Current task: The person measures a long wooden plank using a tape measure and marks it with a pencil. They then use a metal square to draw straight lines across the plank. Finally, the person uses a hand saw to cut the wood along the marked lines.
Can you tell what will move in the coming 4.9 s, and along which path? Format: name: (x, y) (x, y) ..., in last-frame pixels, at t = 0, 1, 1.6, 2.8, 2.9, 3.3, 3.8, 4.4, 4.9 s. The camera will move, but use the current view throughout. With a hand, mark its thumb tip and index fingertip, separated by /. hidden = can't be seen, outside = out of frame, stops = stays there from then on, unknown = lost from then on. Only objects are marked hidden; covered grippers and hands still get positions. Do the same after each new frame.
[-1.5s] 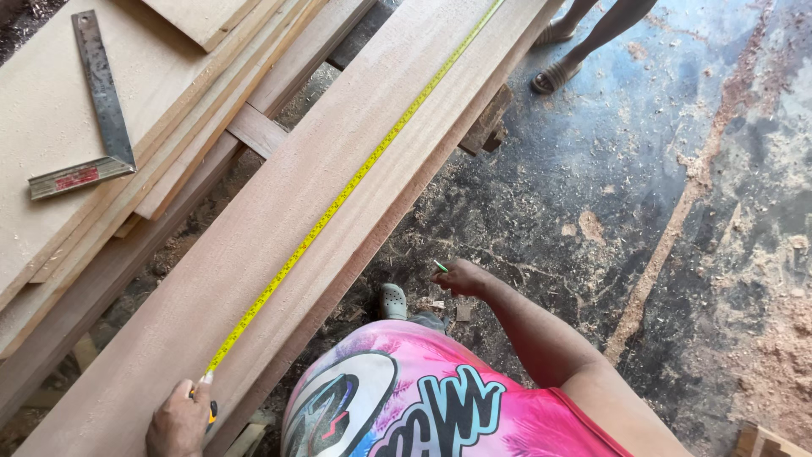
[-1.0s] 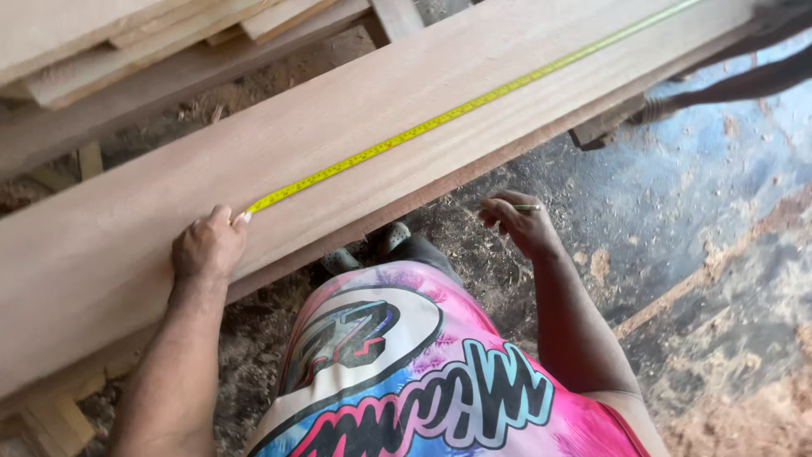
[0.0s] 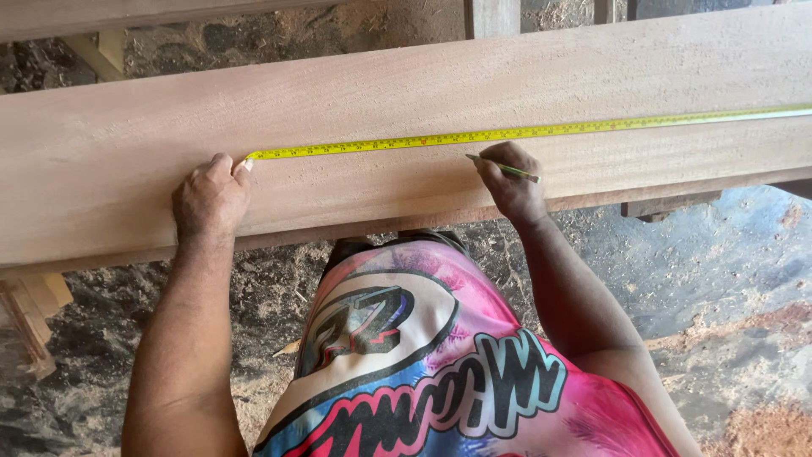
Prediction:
yellow tape measure: (469, 137) (449, 138) (430, 143) (83, 178) (92, 177) (92, 177) (19, 196) outside outside
green pencil: (505, 169) (491, 158) (384, 180) (392, 181) (388, 186) (218, 208) outside outside outside
left hand: (244, 168)/(230, 173) (243, 162)/(229, 171) (248, 169)/(237, 179) outside outside outside outside stops
right hand: (482, 159)/(483, 160) (472, 148)/(472, 149) (370, 188)/(365, 168) (367, 163)/(378, 155) (364, 168)/(375, 161) (360, 168)/(372, 166) outside outside outside

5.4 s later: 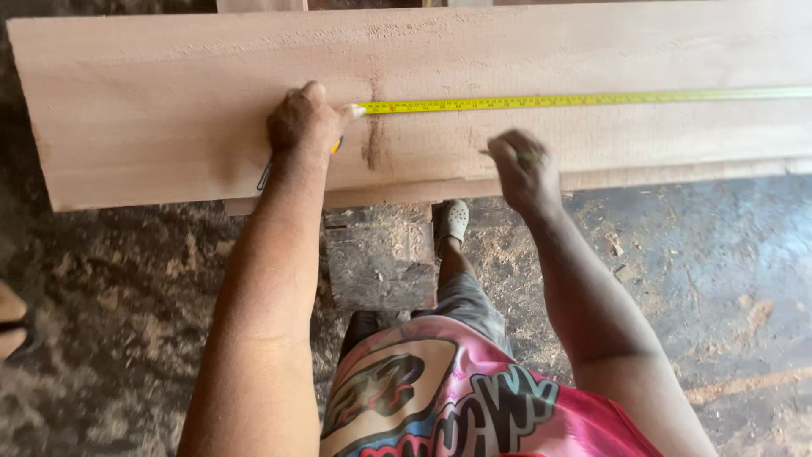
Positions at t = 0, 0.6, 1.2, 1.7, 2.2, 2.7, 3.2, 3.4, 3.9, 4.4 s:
yellow tape measure: (546, 100) (532, 258) (461, 227) (242, 159) (303, 127) (324, 104) (322, 106) (319, 109) (254, 106) (255, 104)
green pencil: (520, 156) (616, 235) (566, 207) (433, 168) (477, 102) (485, 76) (479, 85) (481, 89) stops
left hand: (363, 111)/(320, 101) (377, 297)/(374, 278) (257, 285)/(260, 259) (103, 189)/(86, 202) (158, 138)/(139, 138) (175, 122)/(158, 123) (175, 126)/(157, 133) (175, 119)/(143, 121) (39, 114)/(6, 111) (44, 109)/(33, 113)
right hand: (502, 141)/(494, 154) (628, 230)/(616, 229) (568, 201)/(560, 201) (397, 160)/(400, 162) (458, 116)/(463, 130) (464, 92)/(469, 99) (466, 92)/(470, 111) (461, 97)/(474, 103) (464, 93)/(473, 105) (469, 92)/(477, 109)

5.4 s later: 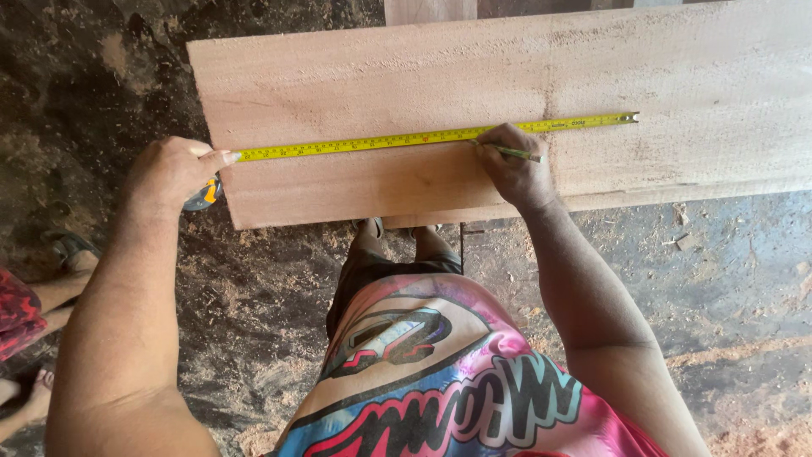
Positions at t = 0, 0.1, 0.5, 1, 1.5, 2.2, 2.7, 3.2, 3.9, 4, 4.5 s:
yellow tape measure: (421, 138) (420, 139) (421, 140) (425, 140) (346, 150) (326, 155) (322, 153) (343, 155) (343, 152) (344, 154) (329, 154)
green pencil: (510, 151) (509, 153) (507, 152) (683, 105) (609, 100) (487, 120) (487, 116) (482, 126) (389, 182) (369, 184) (345, 179)
left hand: (233, 158)/(216, 163) (234, 159)/(217, 162) (233, 158)/(215, 160) (235, 159)/(219, 163) (186, 205)/(148, 180) (205, 176)/(192, 166) (205, 196)/(196, 159) (230, 171)/(217, 172) (233, 160)/(218, 176) stops
right hand: (485, 145)/(484, 144) (482, 147)/(483, 145) (481, 143)/(483, 147) (650, 114)/(648, 118) (579, 121)/(584, 126) (469, 133)/(477, 148) (469, 127)/(479, 142) (464, 133)/(472, 147) (365, 170)/(362, 175) (343, 174)/(339, 177) (321, 170)/(323, 168)

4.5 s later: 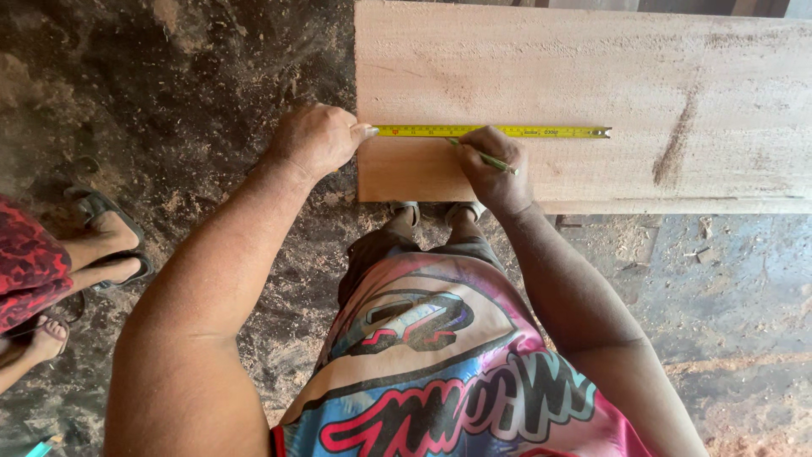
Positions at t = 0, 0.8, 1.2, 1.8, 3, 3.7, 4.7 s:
yellow tape measure: (469, 131) (473, 130) (476, 129) (484, 130) (649, 127) (648, 127) (627, 137)
green pencil: (487, 157) (481, 161) (482, 161) (558, 164) (791, 111) (775, 104) (765, 114)
left hand: (372, 129)/(349, 140) (373, 129)/(348, 143) (374, 128)/(348, 143) (369, 126)/(352, 140) (552, 128)/(523, 138) (559, 132)/(533, 145) (551, 176)/(541, 124)
right hand: (464, 146)/(465, 144) (454, 151)/(456, 146) (456, 151)/(457, 149) (540, 142)/(537, 131) (762, 122)/(754, 132) (754, 118)/(751, 132) (752, 124)/(739, 133)

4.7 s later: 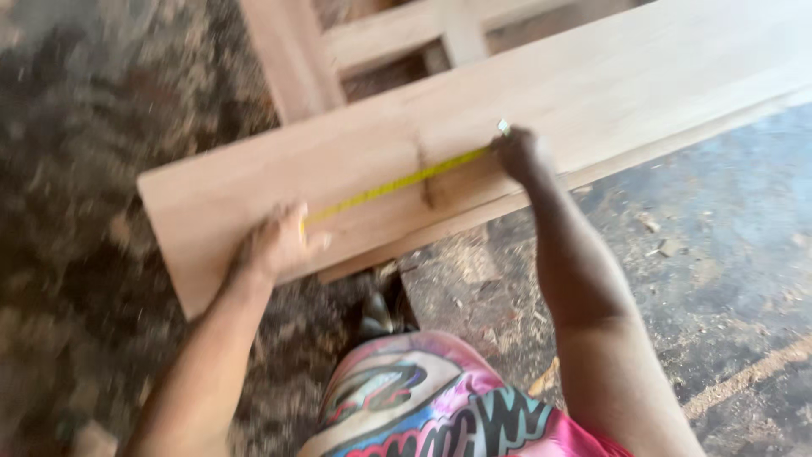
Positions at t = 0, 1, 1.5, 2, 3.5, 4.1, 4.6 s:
yellow tape measure: (393, 187) (507, 321) (670, 204) outside hidden hidden hidden
green pencil: (504, 128) (698, 359) (794, 359) hidden outside outside outside
left hand: (325, 239)/(303, 205) (518, 327)/(511, 313) (702, 226)/(659, 185) outside outside outside outside
right hand: (500, 138)/(500, 147) (677, 345)/(672, 360) (769, 330)/(757, 329) unknown

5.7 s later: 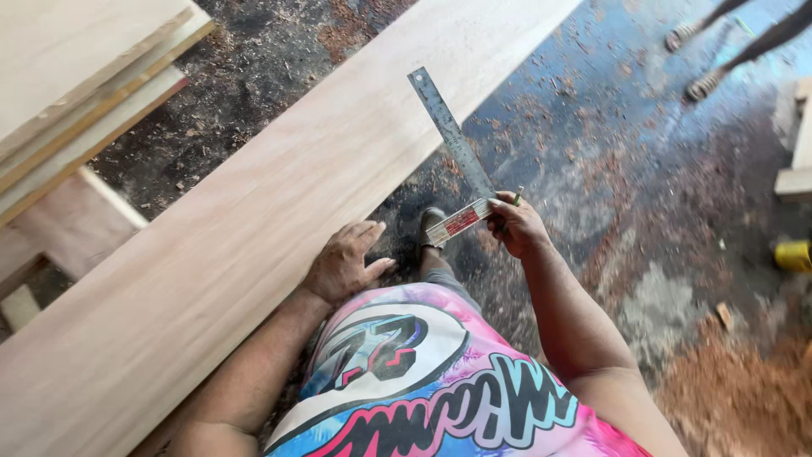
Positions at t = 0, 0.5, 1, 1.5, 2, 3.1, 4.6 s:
green pencil: (518, 197) (494, 117) (494, 114) (505, 109) (441, 21) (494, 117) (262, 339)
metal try square: (462, 152) (455, 53) (454, 43) (457, 39) (449, 36) (445, 49) (139, 314)
left hand: (391, 265)/(382, 222) (469, 149)/(462, 105) (466, 141)/(472, 109) (467, 143)/(473, 112) (471, 148)/(473, 109) (464, 143)/(477, 108) (218, 404)/(222, 355)
right hand: (493, 200)/(489, 196) (478, 123)/(475, 127) (480, 118)/(477, 124) (496, 102)/(491, 118) (440, 21)/(431, 19) (487, 121)/(486, 131) (241, 357)/(247, 362)

